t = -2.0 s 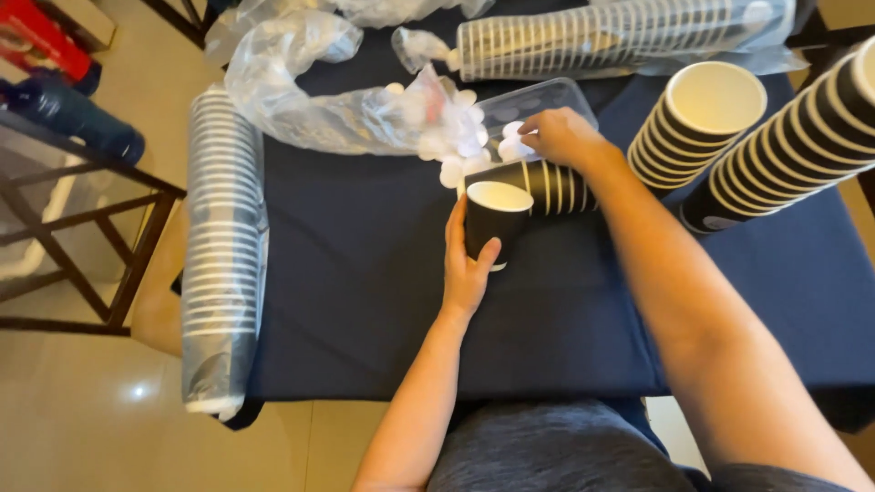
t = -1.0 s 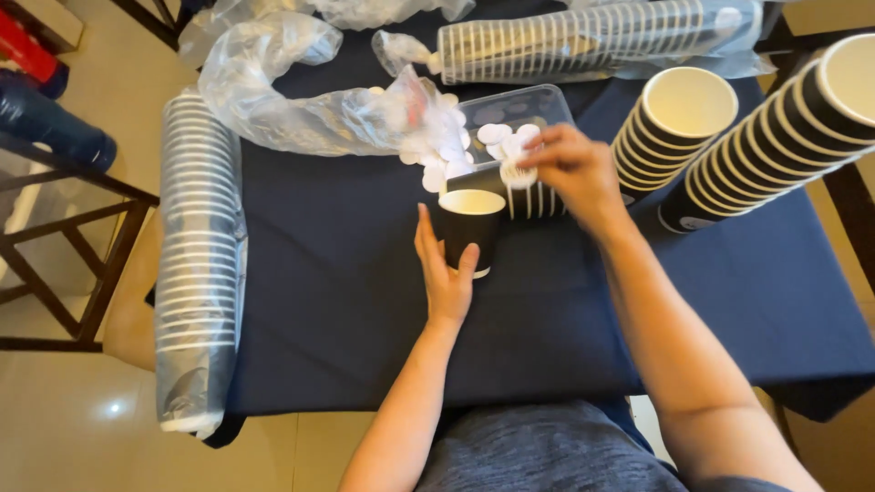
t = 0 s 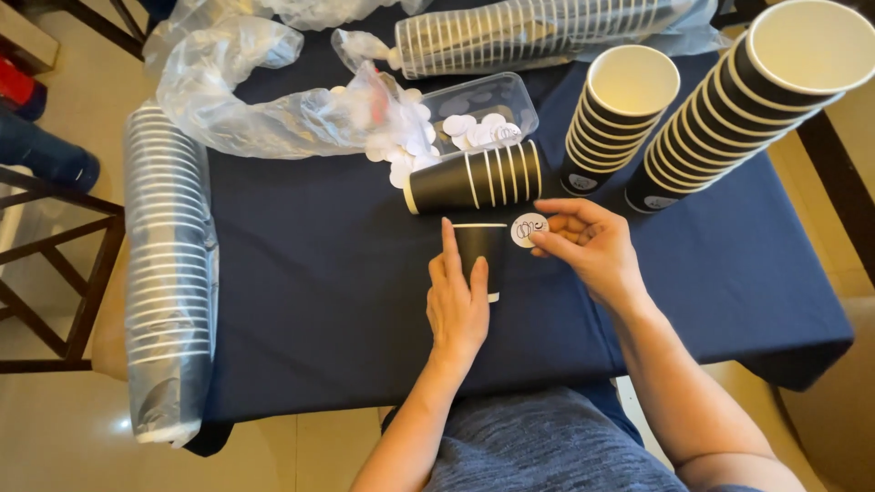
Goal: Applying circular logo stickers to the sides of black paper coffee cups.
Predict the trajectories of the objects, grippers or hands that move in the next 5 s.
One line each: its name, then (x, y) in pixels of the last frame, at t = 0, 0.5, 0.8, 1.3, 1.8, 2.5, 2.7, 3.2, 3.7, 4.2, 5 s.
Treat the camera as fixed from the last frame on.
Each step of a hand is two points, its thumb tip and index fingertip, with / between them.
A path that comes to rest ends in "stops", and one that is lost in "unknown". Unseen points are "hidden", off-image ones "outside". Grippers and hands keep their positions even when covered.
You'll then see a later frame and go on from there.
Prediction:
black paper cup: (481, 256) (487, 247) (505, 251) (505, 251) (490, 242) (493, 224) stops
round white logo sticker: (529, 230) (530, 239) (524, 250) (531, 244) (509, 252) (492, 260) (488, 260) (499, 255) (513, 265) (508, 265) (509, 275)
left hand: (481, 263)/(444, 224) (476, 260)/(441, 224) (461, 269)/(433, 230) (493, 277)/(484, 245) (504, 274)/(491, 242) (487, 262)/(484, 242) (484, 263)/(479, 242) (494, 258)/(491, 235) (500, 258)/(490, 224) (503, 264)/(506, 242) (516, 277)/(512, 253)
right hand: (528, 238)/(537, 202) (530, 248)/(536, 219) (524, 253)/(527, 226) (530, 247)/(532, 223) (513, 252)/(510, 230) (532, 238)/(536, 212) (508, 252)/(519, 210) (520, 255)/(517, 236) (519, 265)/(520, 240) (522, 260)/(527, 241) (525, 279)/(527, 250)

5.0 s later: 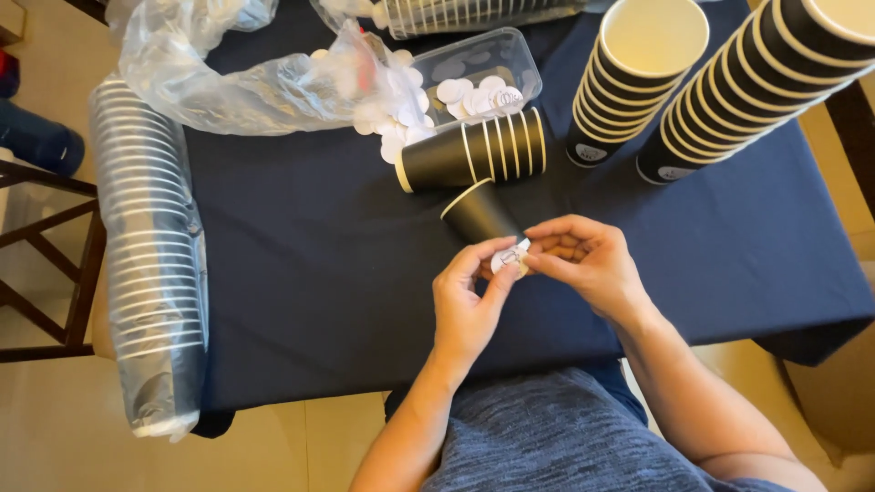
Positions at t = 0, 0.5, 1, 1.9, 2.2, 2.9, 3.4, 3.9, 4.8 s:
round white logo sticker: (510, 258) (516, 280) (521, 287) (519, 291) stops
left hand: (518, 261)/(513, 235) (526, 280)/(522, 256) (532, 287)/(526, 263) (532, 291)/(525, 267) (530, 292)/(524, 268) (531, 296)/(524, 272) stops
right hand: (526, 261)/(529, 230) (539, 286)/(535, 230) (541, 291)/(532, 228) (542, 297)/(533, 231) (542, 298)/(534, 226) (541, 299)/(529, 215) (540, 301)/(528, 220) (543, 303)/(534, 214) (546, 300)/(536, 208)

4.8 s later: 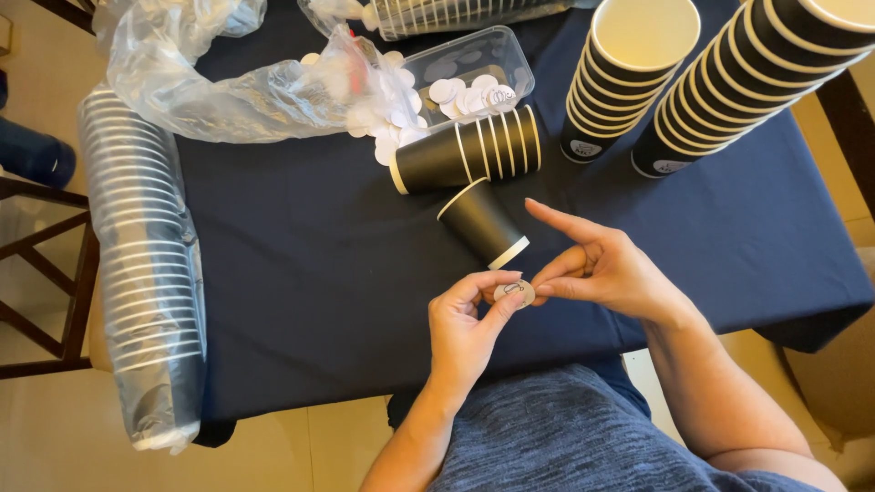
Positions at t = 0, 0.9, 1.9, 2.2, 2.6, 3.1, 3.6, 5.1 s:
left hand: (527, 294)/(520, 272) (527, 295)/(520, 273) (529, 292)/(527, 275) (526, 290)/(523, 273) (527, 291)/(524, 275) (529, 293)/(527, 277) (531, 294)/(529, 279) (538, 309)/(532, 292)
right hand: (543, 297)/(529, 205) (544, 297)/(532, 206) (544, 300)/(530, 208) (545, 298)/(533, 205) (543, 295)/(530, 205) (543, 297)/(530, 202) (543, 297)/(530, 207) (537, 306)/(533, 276)

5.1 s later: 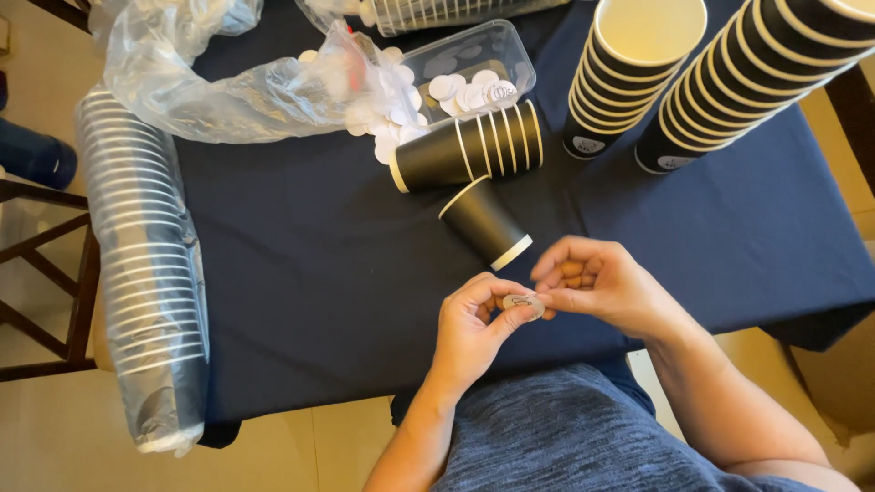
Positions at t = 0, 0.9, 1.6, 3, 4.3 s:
black paper cup: (485, 221) (485, 221) (485, 221) (488, 244) (486, 239)
round white logo sticker: (524, 305) (526, 288) (533, 174) (605, 150) (608, 170)
white sticker backing paper: hidden (519, 276) (368, 134) hidden hidden
left hand: (540, 308)/(535, 290) (523, 277)/(519, 267) (365, 136)/(367, 134) (521, 284)/(466, 221) (471, 258)/(422, 206)
right hand: (540, 304)/(535, 274) (525, 273)/(527, 275) (532, 234)/(546, 189) (529, 268)/(596, 175) (515, 298)/(602, 193)

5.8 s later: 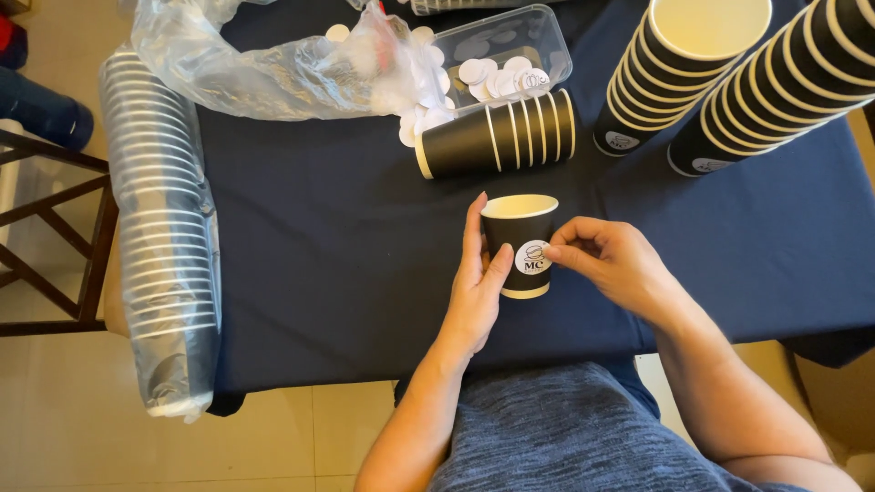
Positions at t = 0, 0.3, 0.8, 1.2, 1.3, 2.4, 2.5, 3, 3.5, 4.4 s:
black paper cup: (520, 245) (519, 245) (517, 245) (517, 246) (520, 247) (538, 266) (535, 264) (536, 265) (535, 273) (530, 273)
round white logo sticker: (533, 257) (533, 257) (530, 257) (530, 259) (533, 259) (545, 282) (543, 281) (545, 283) (537, 292) (534, 283)
left hand: (508, 245)/(480, 193) (504, 240)/(480, 191) (528, 255)/(479, 194) (523, 254)/(482, 198) (522, 254)/(483, 199) (517, 259)/(502, 212) (514, 260)/(501, 213) (507, 259)/(503, 221) (500, 263)/(503, 221) (494, 260)/(492, 222)
right hand: (548, 250)/(551, 258) (547, 250)/(551, 258) (544, 252)/(549, 259) (539, 254)/(550, 259) (534, 254)/(557, 257) (535, 265)/(548, 217) (529, 271)/(548, 215) (526, 306)/(539, 221) (561, 274)/(553, 231) (535, 267)/(534, 210)

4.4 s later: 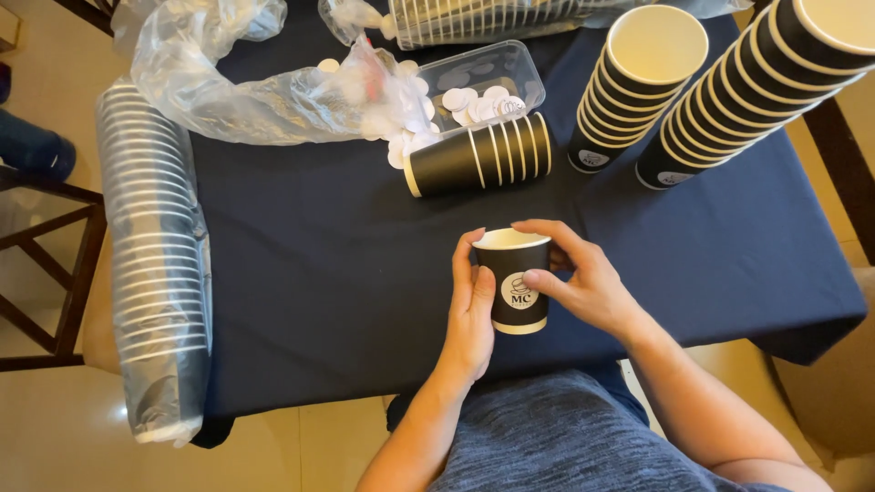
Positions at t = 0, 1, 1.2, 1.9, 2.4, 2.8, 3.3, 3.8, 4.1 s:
black paper cup: (515, 280) (674, 14) (662, 37) stops
round white logo sticker: (520, 290) (650, 43) hidden hidden hidden hidden hidden hidden hidden
black paper cup: (443, 165) (443, 165) (443, 165) (445, 183) (413, 209) (451, 222) (489, 242) (480, 231) (485, 234)
left hand: (481, 270)/(479, 235) (475, 257)/(473, 215) (440, 206)/(433, 166) (446, 219)/(426, 166) (384, 221)/(413, 209) (477, 262)/(443, 212) (505, 282)/(466, 198) (495, 274)/(466, 209) (498, 273)/(475, 213)
right hand: (520, 274)/(517, 221) (666, 17)/(714, 48) (638, 53)/(661, 17) (500, 198)/(484, 139) (505, 194)/(493, 126) (509, 207)/(508, 163) (494, 290)/(468, 189) (521, 79)/(511, 84) (517, 95)/(519, 86)

